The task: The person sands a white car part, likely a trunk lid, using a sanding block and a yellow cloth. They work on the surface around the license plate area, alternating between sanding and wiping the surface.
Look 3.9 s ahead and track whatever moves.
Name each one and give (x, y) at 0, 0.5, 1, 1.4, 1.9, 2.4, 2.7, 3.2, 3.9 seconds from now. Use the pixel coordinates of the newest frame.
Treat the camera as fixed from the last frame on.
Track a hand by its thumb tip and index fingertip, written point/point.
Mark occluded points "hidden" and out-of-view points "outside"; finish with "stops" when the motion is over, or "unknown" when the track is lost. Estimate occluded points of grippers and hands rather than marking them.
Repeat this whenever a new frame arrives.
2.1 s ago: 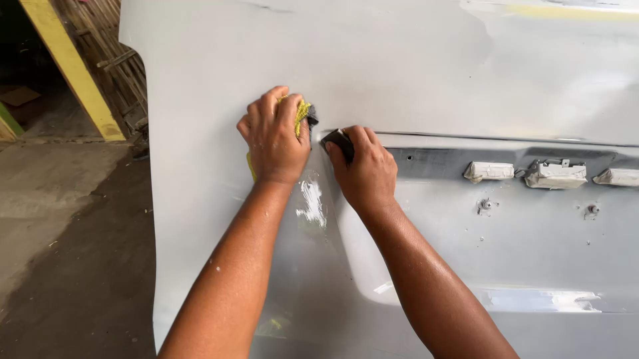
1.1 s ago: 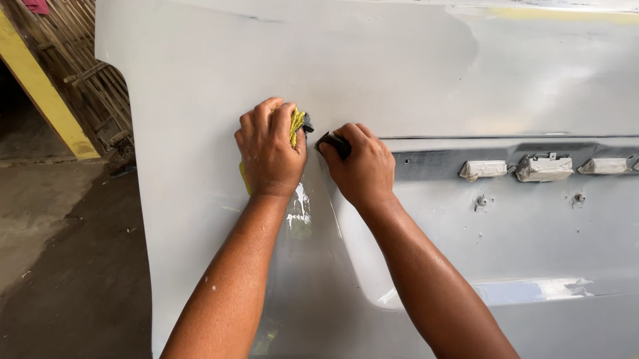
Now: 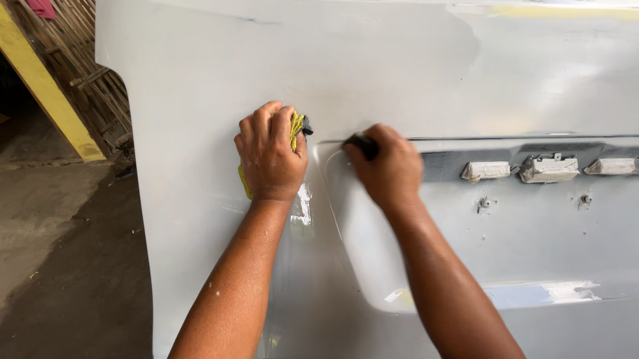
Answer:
dark sandpaper-wrapped sanding block: (362, 146) (361, 142) (372, 148) (386, 158) (378, 154) (397, 156) (349, 157) (349, 157) (347, 171)
right hand: (348, 147)/(365, 143) (347, 146)/(361, 140) (369, 140)/(373, 137) (379, 155)/(370, 146) (371, 160)/(362, 142) (386, 161)/(379, 144) (341, 166)/(330, 147) (338, 169)/(327, 148) (340, 181)/(330, 162)

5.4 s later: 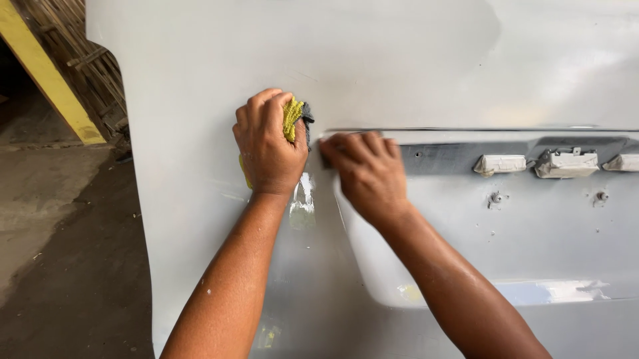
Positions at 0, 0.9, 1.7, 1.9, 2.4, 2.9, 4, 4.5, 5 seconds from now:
dark sandpaper-wrapped sanding block: (347, 148) (355, 139) (332, 180) (337, 147) (359, 156) (363, 139) (433, 146) (359, 144) (362, 141)
right hand: (343, 157)/(323, 141) (349, 146)/(338, 123) (332, 195)/(317, 170) (338, 161)/(324, 131) (360, 177)/(344, 147) (351, 150)/(335, 130) (424, 152)/(413, 134) (349, 159)/(337, 138) (340, 156)/(337, 139)

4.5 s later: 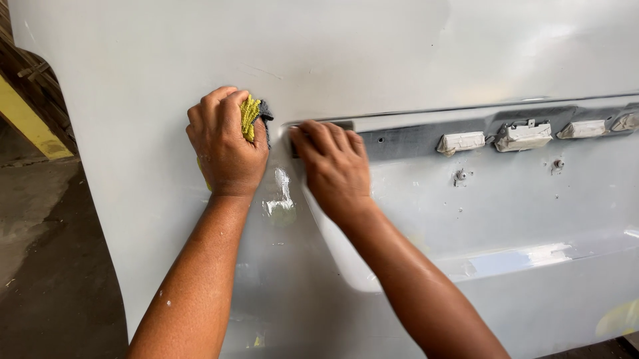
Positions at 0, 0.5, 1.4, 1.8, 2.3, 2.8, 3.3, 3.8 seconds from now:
dark sandpaper-wrapped sanding block: (321, 134) (323, 131) (323, 143) (321, 143) (323, 144) (321, 179) (353, 252) (373, 236)
yellow cloth: (248, 118) (247, 116) (251, 122) (251, 122) (252, 121) (252, 123) (256, 119) (270, 91)
left hand: (257, 121)/(247, 95) (257, 119)/(246, 92) (259, 121)/(248, 95) (258, 125)/(248, 98) (257, 124)/(248, 97) (257, 123)/(248, 97) (262, 119)/(252, 95) (274, 93)/(262, 69)
right hand: (312, 150)/(297, 129) (302, 148)/(297, 131) (300, 161)/(291, 138) (303, 153)/(293, 134) (313, 162)/(302, 137) (304, 195)/(297, 171) (339, 272)/(327, 252) (363, 252)/(354, 236)

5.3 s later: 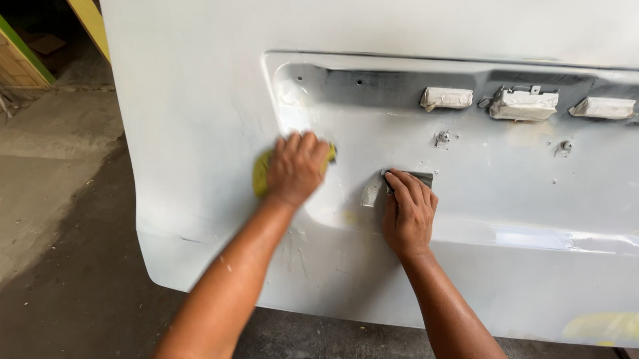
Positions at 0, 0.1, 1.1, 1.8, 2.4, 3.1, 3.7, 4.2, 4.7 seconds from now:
dark sandpaper-wrapped sanding block: (411, 182) (410, 180) (515, 205) (513, 234) (519, 239) (637, 232) outside outside outside
yellow cloth: (285, 168) (303, 199) (351, 219) (356, 215) (330, 217) (482, 237) (588, 209) (637, 209) outside
left hand: (320, 152)/(321, 149) (336, 187)/(337, 184) (389, 209)/(384, 200) (376, 211)/(374, 202) (341, 210)/(338, 202) (512, 225)/(512, 213) (624, 205)/(634, 186) outside outside/(638, 170)
right hand: (395, 194)/(388, 175) (395, 192)/(389, 174) (493, 216)/(488, 199) (503, 248)/(495, 230) (503, 249)/(496, 236) (625, 251)/(610, 228) outside outside outside

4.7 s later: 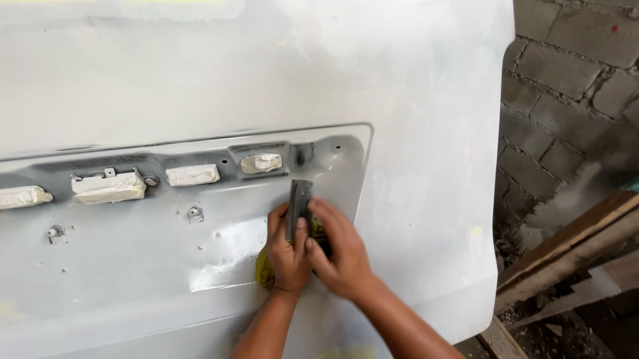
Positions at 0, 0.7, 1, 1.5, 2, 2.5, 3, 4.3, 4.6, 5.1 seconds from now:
dark sandpaper-wrapped sanding block: (299, 208) (253, 205) (249, 203) (346, 143) (355, 145) (349, 140) (357, 141) (356, 155) (349, 138) (348, 138)
yellow cloth: (290, 251) (352, 104) (261, 139) (411, 91) stops
left hand: (306, 221)/(302, 206) (255, 216)/(261, 206) (252, 216)/(257, 206) (351, 158)/(345, 134) (361, 157)/(344, 127) (361, 157)/(365, 132) (360, 155)/(366, 134) (351, 168)/(363, 144) (359, 147)/(357, 128) (360, 151)/(355, 135)
right hand: (312, 244)/(312, 207) (336, 132)/(347, 106) (270, 165)/(255, 150) (419, 95)/(416, 86) stops

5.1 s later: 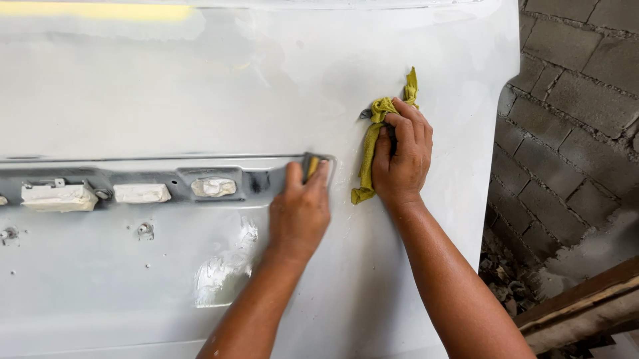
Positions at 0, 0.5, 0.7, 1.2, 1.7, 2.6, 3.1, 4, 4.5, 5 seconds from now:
dark sandpaper-wrapped sanding block: (313, 168) (316, 167) (295, 170) (316, 163) (312, 167) (290, 168) (244, 167) (207, 172) (191, 173) (192, 183)
yellow cloth: (381, 121) (381, 121) (381, 121) (381, 121) (381, 121) (383, 121) (375, 120) (288, 105) stops
left hand: (324, 182)/(321, 164) (326, 179)/(326, 160) (307, 182)/(308, 164) (318, 179)/(326, 160) (312, 181)/(321, 159) (307, 177)/(307, 161) (262, 176)/(258, 158) (229, 181)/(226, 161) (210, 181)/(206, 161) (197, 219)/(196, 162)
right hand: (388, 129)/(387, 120) (387, 130)/(386, 119) (388, 130)/(387, 119) (388, 130)/(386, 118) (388, 128)/(387, 118) (390, 131)/(389, 120) (382, 133)/(380, 119) (297, 113)/(293, 101) stops

